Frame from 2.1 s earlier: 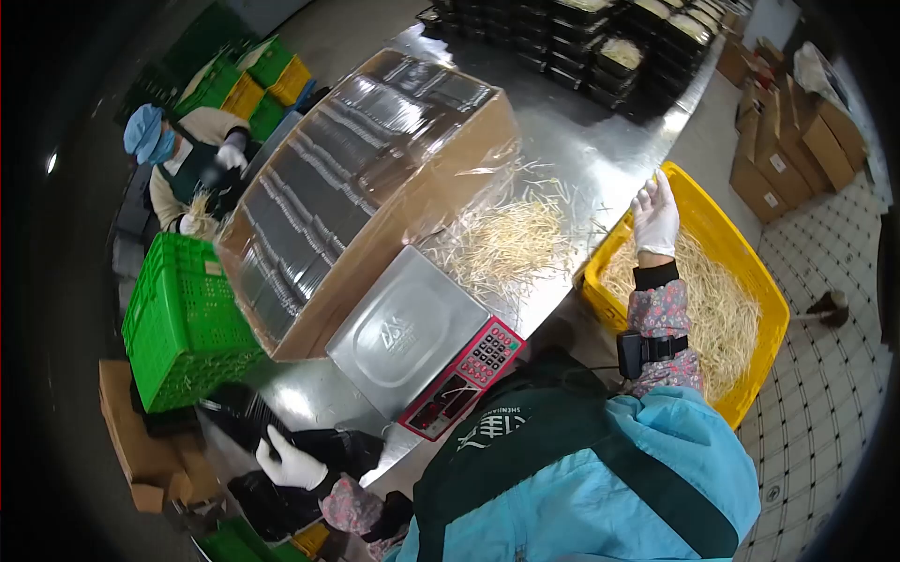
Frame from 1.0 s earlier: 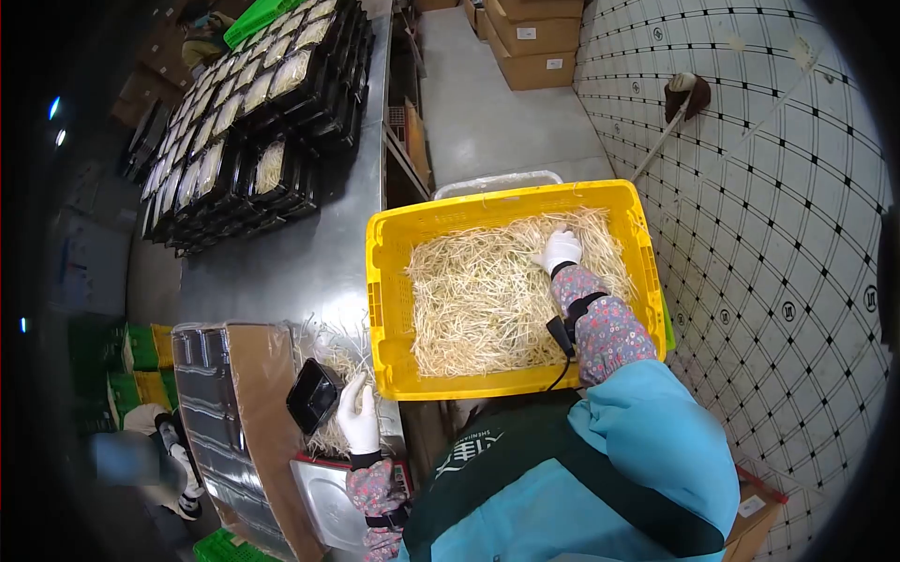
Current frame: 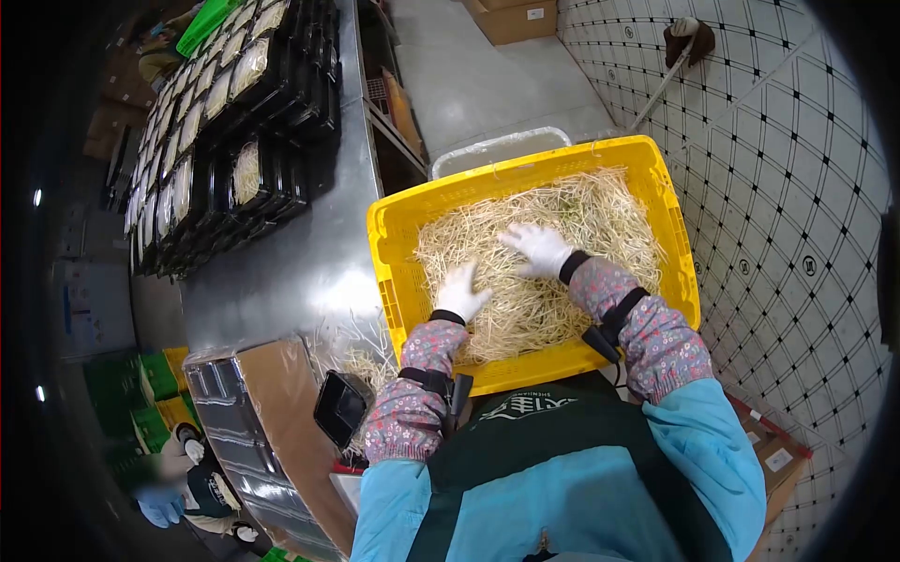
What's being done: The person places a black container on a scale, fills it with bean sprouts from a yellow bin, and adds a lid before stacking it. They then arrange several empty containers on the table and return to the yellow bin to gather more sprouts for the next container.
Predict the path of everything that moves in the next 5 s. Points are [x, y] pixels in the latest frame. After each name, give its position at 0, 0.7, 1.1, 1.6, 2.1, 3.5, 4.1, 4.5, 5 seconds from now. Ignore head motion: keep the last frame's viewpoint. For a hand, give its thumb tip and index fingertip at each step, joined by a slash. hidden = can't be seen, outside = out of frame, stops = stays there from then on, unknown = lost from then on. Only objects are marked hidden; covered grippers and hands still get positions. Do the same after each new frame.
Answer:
handful of bean sprouts: hidden hidden hidden hidden hidden hidden hidden [495, 290] [508, 274]
left hand: [486, 292]/[472, 258] [513, 356]/[499, 301] [497, 331]/[495, 285] [476, 346]/[479, 293] [469, 325]/[485, 289] [501, 355]/[489, 316] [485, 369]/[475, 299] [480, 321]/[465, 273] [472, 330]/[469, 309]
right hand: [521, 268]/[505, 237] [553, 334]/[531, 291] [577, 274]/[557, 248] [557, 259]/[535, 225] [534, 246]/[522, 224] [522, 353]/[508, 312] [533, 350]/[496, 301] [536, 300]/[500, 252] [538, 252]/[535, 229]

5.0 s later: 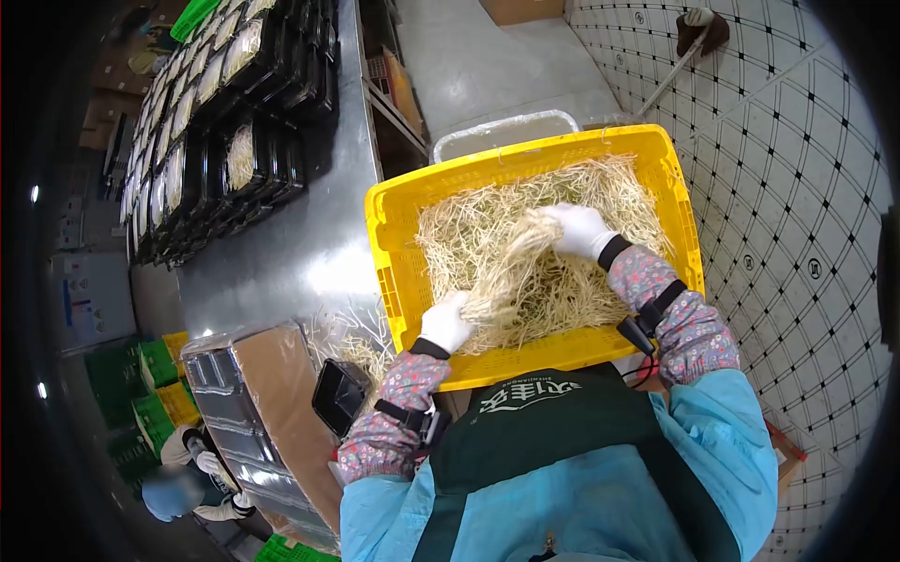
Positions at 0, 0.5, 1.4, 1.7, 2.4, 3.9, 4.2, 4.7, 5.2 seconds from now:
black plastic container: [340, 396] [340, 396] [340, 396] [340, 396] [340, 396] [334, 402] [311, 436] [370, 507] [364, 519]
handful of bean sprouts: [512, 263] [513, 265] [528, 234] [514, 227] [496, 285] [505, 260] [394, 357] [367, 529] [361, 522]
left hand: [473, 319]/[471, 298] [501, 351]/[500, 285] [506, 273]/[489, 252] [492, 291]/[507, 248] [481, 297]/[477, 291] [310, 446]/[305, 445] [342, 448]/[298, 455] [370, 522]/[358, 520] [370, 519]/[348, 519]
right hand: [543, 241]/[540, 217] [541, 264]/[532, 199] [568, 214]/[562, 203] [538, 215]/[538, 199] [510, 310]/[496, 243] [531, 267]/[496, 211] [422, 345]/[400, 331] [374, 516]/[351, 520] [370, 506]/[336, 509]

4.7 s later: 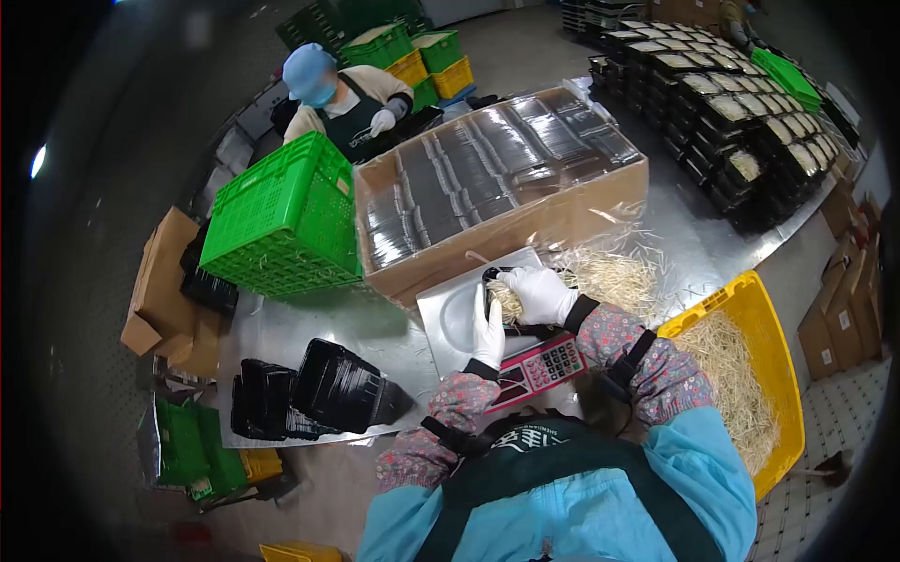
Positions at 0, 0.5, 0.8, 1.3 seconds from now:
left hand: [498, 301]/[482, 285] [497, 301]/[488, 273] [498, 299]/[488, 275] [457, 300]/[443, 275]
right hand: [519, 307]/[504, 278] [541, 302]/[521, 260] [546, 283]/[549, 279] [616, 242]/[620, 243]

